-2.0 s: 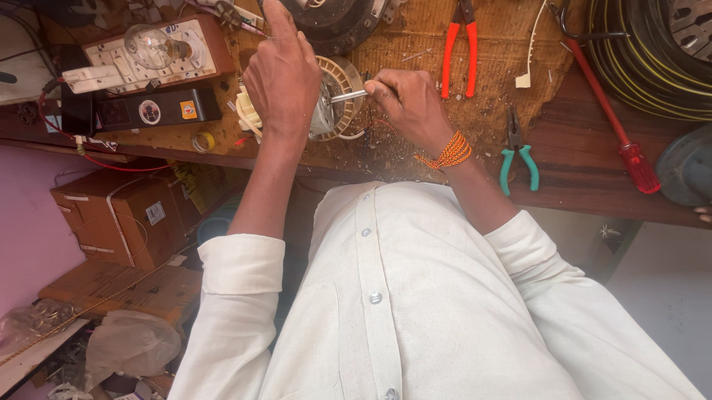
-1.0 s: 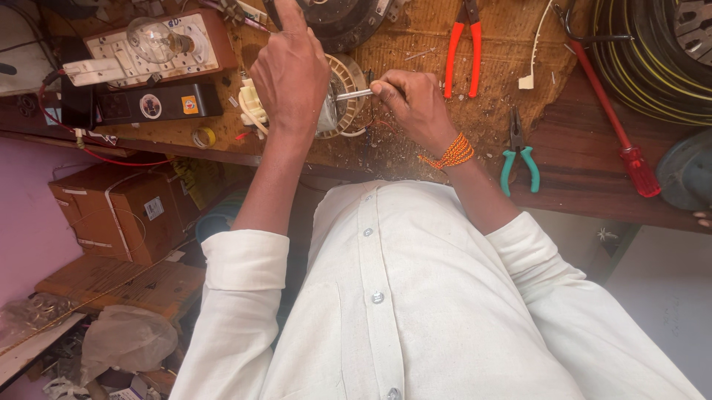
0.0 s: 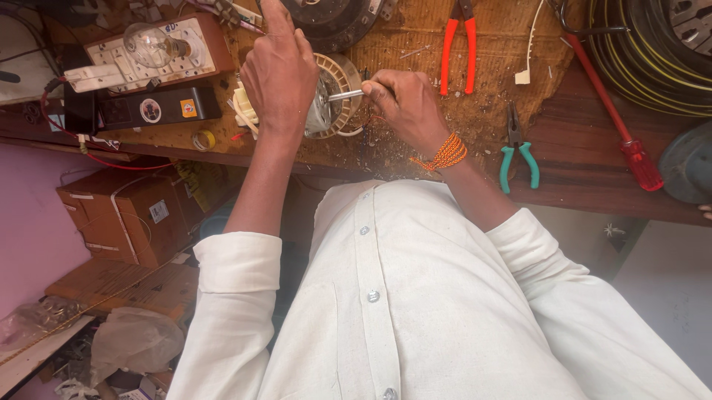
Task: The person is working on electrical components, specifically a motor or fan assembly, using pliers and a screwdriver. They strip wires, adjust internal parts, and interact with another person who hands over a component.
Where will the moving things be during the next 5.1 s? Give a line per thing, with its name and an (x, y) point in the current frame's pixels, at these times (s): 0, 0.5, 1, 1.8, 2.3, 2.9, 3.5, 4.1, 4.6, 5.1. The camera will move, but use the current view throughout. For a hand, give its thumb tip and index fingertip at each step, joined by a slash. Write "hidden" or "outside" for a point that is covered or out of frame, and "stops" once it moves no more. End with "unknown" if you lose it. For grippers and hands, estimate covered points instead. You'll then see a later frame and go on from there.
small grey fan motor with steel shaft: (309, 106) (310, 107) (310, 104) (297, 113) (280, 115) (293, 101) stops
left hand: (294, 28)/(275, 4) (296, 28)/(276, 2) (295, 27)/(273, 4) (251, 92)/(228, 76) (264, 147)/(241, 138) (332, 135)/(274, 67) (332, 134)/(278, 74) (332, 136)/(276, 76) stops
right hand: (366, 83)/(371, 99) (367, 84)/(370, 100) (367, 83)/(372, 103) (378, 87)/(386, 112) (367, 100)/(372, 91) (370, 86)/(382, 98) (376, 79)/(396, 102) (376, 92)/(378, 87) (381, 61)/(385, 96) (376, 71)/(381, 85)

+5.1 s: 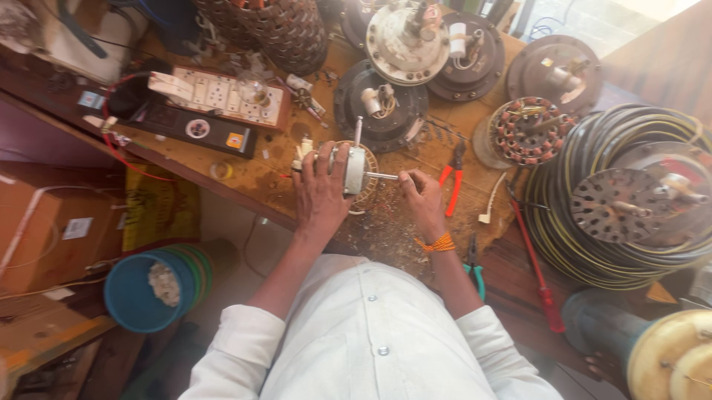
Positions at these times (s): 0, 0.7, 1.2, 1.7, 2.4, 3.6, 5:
small grey fan motor with steel shaft: (343, 169) (348, 168) (348, 167) (354, 157) (358, 165) stops
left hand: (354, 198)/(343, 145) (361, 198)/(371, 142) (366, 194)/(365, 141) (375, 176)/(365, 138) (374, 177)/(371, 144) (364, 160)/(365, 136) (365, 165)/(365, 141)
right hand: (401, 174)/(397, 184) (397, 176)/(391, 183) (398, 172)/(396, 188) (426, 176)/(420, 199) (457, 181)/(443, 196) (407, 158)/(403, 184) (400, 164)/(394, 182)

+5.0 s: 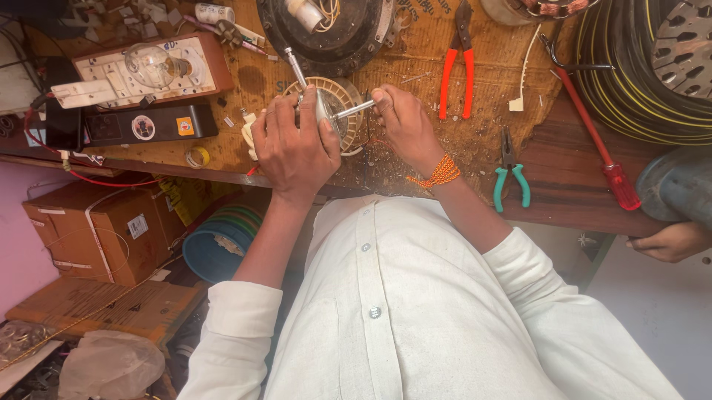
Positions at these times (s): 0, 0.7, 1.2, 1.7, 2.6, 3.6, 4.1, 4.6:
right hand: (375, 89)/(379, 111) (377, 92)/(377, 118) (375, 94)/(376, 121) (376, 91)/(375, 116) (375, 94)/(380, 107) (378, 113)/(381, 102) (378, 111)/(379, 105) (375, 104)/(378, 110)

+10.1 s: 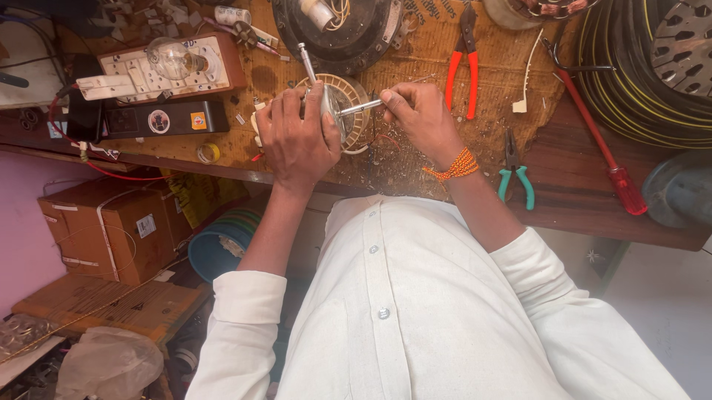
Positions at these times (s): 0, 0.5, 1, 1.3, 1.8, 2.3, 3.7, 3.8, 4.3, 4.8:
small grey fan motor with steel shaft: (317, 119) (318, 119) (319, 119) (319, 120) (320, 116) (317, 118) (339, 95) (342, 89) (341, 87) (334, 94)
left hand: (326, 117)/(316, 84) (327, 118)/(316, 84) (326, 116)/(316, 84) (327, 117)/(317, 84) (326, 115)/(317, 81) (325, 115)/(316, 81) (320, 101)/(326, 76) (318, 101)/(324, 74) (312, 99)/(319, 75) (307, 102)/(314, 77)
right hand: (383, 93)/(385, 113) (384, 93)/(383, 112) (383, 93)/(384, 113) (383, 93)/(383, 112) (384, 95)/(381, 104) (386, 98)/(385, 101) (396, 82)/(396, 80) (397, 83)/(398, 75) (403, 73)/(399, 78) (403, 85)/(403, 78)

